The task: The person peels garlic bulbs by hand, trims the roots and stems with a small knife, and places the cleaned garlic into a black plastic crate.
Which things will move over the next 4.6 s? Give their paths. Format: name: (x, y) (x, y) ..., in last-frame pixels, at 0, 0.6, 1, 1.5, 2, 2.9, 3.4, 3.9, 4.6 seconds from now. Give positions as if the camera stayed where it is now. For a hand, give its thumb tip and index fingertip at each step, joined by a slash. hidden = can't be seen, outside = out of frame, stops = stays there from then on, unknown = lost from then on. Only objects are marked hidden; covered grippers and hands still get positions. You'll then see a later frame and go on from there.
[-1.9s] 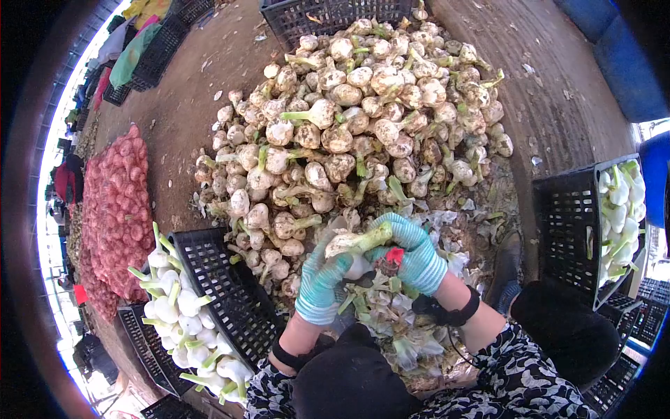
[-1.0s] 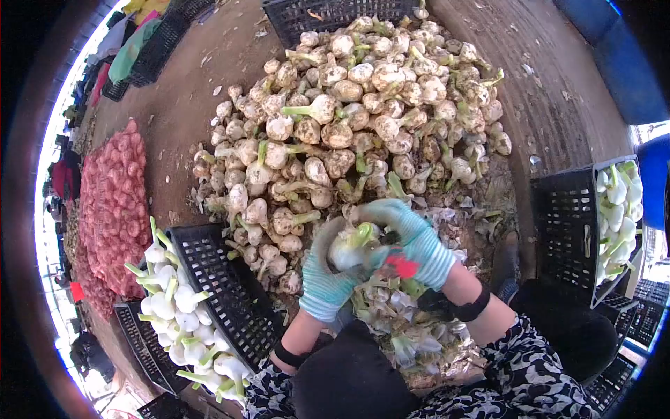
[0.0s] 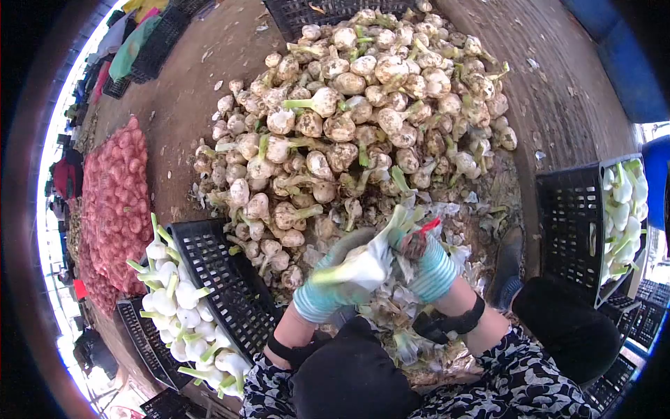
small knife with red handle: (426, 228) (391, 254) (386, 259) (378, 281) (389, 259) (384, 245) (403, 241) (392, 265) (362, 287)
garlic bulb with green stem: (362, 268) (346, 258) (347, 260) (344, 259) (345, 259) (341, 251) (339, 251) (338, 249) (318, 261)
left hand: (372, 279)/(370, 237) (363, 286)/(341, 224) (366, 286)/(341, 226) (358, 278)/(333, 225) (365, 278)/(332, 224) (334, 248)/(336, 222) (330, 251)/(322, 235) (332, 255)/(322, 241) (299, 261)/(303, 245)
right hand: (408, 225)/(393, 225) (371, 238)/(363, 231) (356, 252)/(358, 242) (373, 266)/(366, 251) (359, 260)/(361, 243) (363, 246)/(361, 234) (382, 231)/(386, 223) (380, 239)/(377, 237) (337, 272)/(338, 250)

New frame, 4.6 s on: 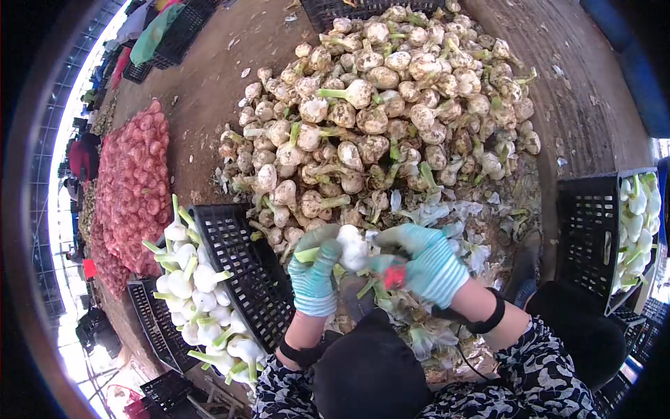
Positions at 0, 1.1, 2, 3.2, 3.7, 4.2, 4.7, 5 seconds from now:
small knife with red handle: (394, 277) (428, 239) (352, 205) (385, 263) (386, 283) (437, 208) (407, 246) (397, 275)
garlic bulb with green stem: (352, 248) (198, 331) hidden hidden hidden hidden hidden hidden
garlic bulb with green stem: hidden hidden (349, 179) (346, 256) (355, 260) (360, 284) (366, 276) (363, 270)
left hand: (333, 247)/(335, 232) (196, 333)/(184, 332) (333, 270)/(329, 256) (353, 270)/(335, 237) (371, 278)/(345, 239) (373, 297)/(361, 255) (375, 288)/(361, 247) (374, 283)/(359, 245)
right hand: (371, 260)/(372, 238) (424, 244)/(414, 226) (362, 193)/(360, 162) (370, 260)/(368, 244) (373, 254)/(372, 248) (427, 216)/(415, 212) (385, 257)/(381, 248) (385, 267)/(387, 256)

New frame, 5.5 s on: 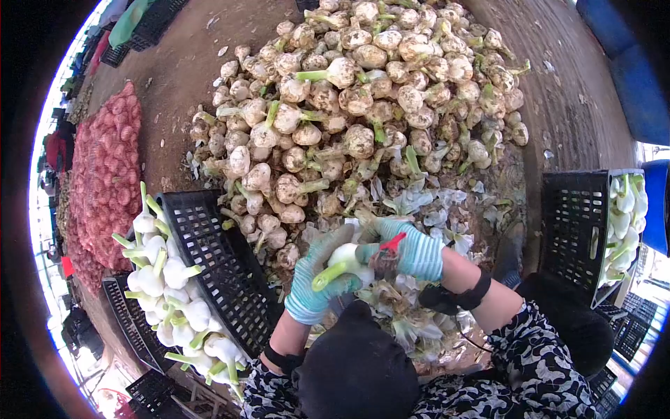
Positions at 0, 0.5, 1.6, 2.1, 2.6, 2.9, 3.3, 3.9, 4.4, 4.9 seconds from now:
small knife with red handle: (392, 244) (386, 254) (386, 246) (369, 292) (395, 237) (393, 243) (388, 201) (381, 176) (376, 222) (529, 364)
garlic bulb with green stem: (351, 263) (355, 263) (325, 280) (296, 270) (169, 341) (173, 367) hidden hidden hidden hidden
large garlic bulb with green stem: (358, 141) (358, 141) (358, 141) (358, 141) (358, 141) (358, 141) (358, 141) (319, 226) (308, 245) (268, 418)
left hand: (363, 282)/(347, 232) (360, 276)/(342, 233) (300, 259)/(314, 255) (273, 254)/(290, 244) (149, 338)/(150, 327) (154, 362)/(157, 360) (156, 339)/(158, 331) (268, 262)/(297, 246) (324, 278)/(276, 228) unknown
right hand: (365, 250)/(364, 245) (377, 251)/(382, 241) (358, 268)/(352, 259) (370, 294)/(363, 283) (382, 236)/(376, 231) (385, 244)/(377, 237) (383, 197)/(380, 184) (349, 174)/(328, 174) (359, 198)/(339, 204) (541, 290)/(519, 293)

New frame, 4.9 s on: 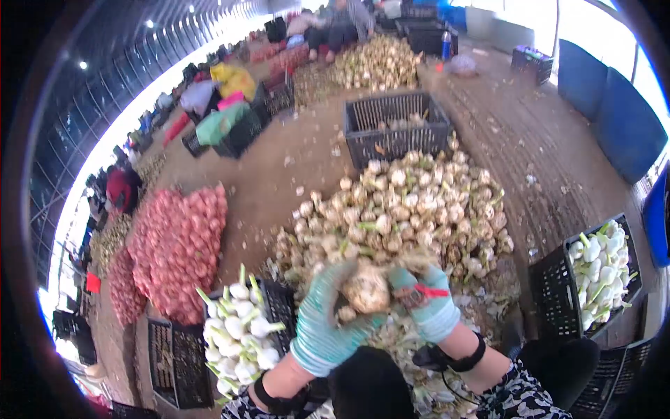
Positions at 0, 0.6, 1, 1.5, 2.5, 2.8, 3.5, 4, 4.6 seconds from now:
small knife with red handle: (427, 292) (462, 331) (440, 340) (450, 348) (469, 319) (456, 323) (444, 345) (455, 317) (440, 324)
large garlic bulb with green stem: (366, 290) (410, 344) (404, 333) (389, 343) (410, 344) (410, 344) (406, 349) (401, 337) (378, 336)
left hand: (385, 319)/(350, 268) (423, 366)/(395, 329) (380, 322)/(408, 311) (408, 367)/(389, 316) (406, 351)/(404, 311) (405, 352)/(407, 313) (399, 326)/(406, 314) (392, 332)/(397, 315) (363, 312)/(376, 304)
right hand: (417, 269)/(403, 262) (446, 331)/(439, 323) (447, 311)/(433, 306) (435, 348)/(424, 340) (456, 306)/(449, 312) (440, 323)/(436, 314) (430, 327)/(423, 322) (446, 310)/(432, 317) (438, 322)/(431, 316)

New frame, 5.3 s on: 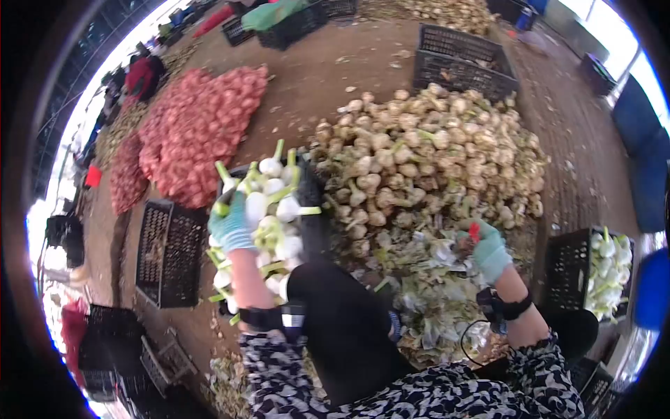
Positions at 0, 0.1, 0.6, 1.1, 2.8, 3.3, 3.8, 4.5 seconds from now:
small knife with red handle: (473, 231) (468, 228) (382, 247) (367, 193) (495, 217) (536, 227) (487, 269) (521, 230)
garlic bulb with green stem: hidden (360, 247) (360, 247) (354, 215) (468, 203) (482, 214) (476, 219) (487, 234)
left hand: (238, 191)/(236, 190) (249, 194)/(241, 190) (331, 159)/(336, 157) (342, 158)/(342, 151) (481, 186)/(473, 180) (492, 210)/(492, 189) (493, 237)/(490, 199) (501, 248)/(502, 208)
right hand: (471, 224)/(467, 225) (459, 230)/(454, 224) (386, 248)/(388, 242) (362, 197)/(357, 198) (493, 208)/(496, 195) (500, 230)/(510, 211) (492, 246)/(491, 238) (511, 227)/(509, 223)

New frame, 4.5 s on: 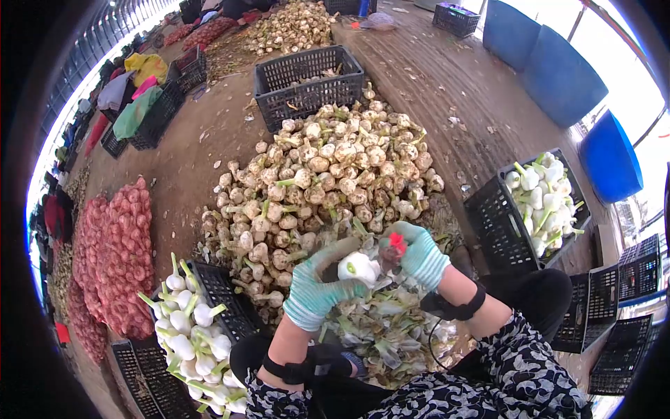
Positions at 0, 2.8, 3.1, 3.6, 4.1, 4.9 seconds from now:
small knife with red handle: (397, 243) (345, 257) (411, 236) (388, 244) (368, 253) (405, 254)
garlic bulb with long green stem: hidden (337, 228) (335, 233) (340, 247) (329, 247) (350, 269)
left hand: (364, 288)/(350, 245) (314, 218)/(333, 220) (341, 245)/(316, 216) (357, 265)/(325, 227) (300, 241)/(321, 230) (340, 270)/(347, 238)
right hand: (383, 247)/(380, 243) (343, 229)/(340, 217) (385, 225)/(373, 213) (372, 229)/(357, 223) (366, 238)/(350, 234) (387, 262)/(372, 244)

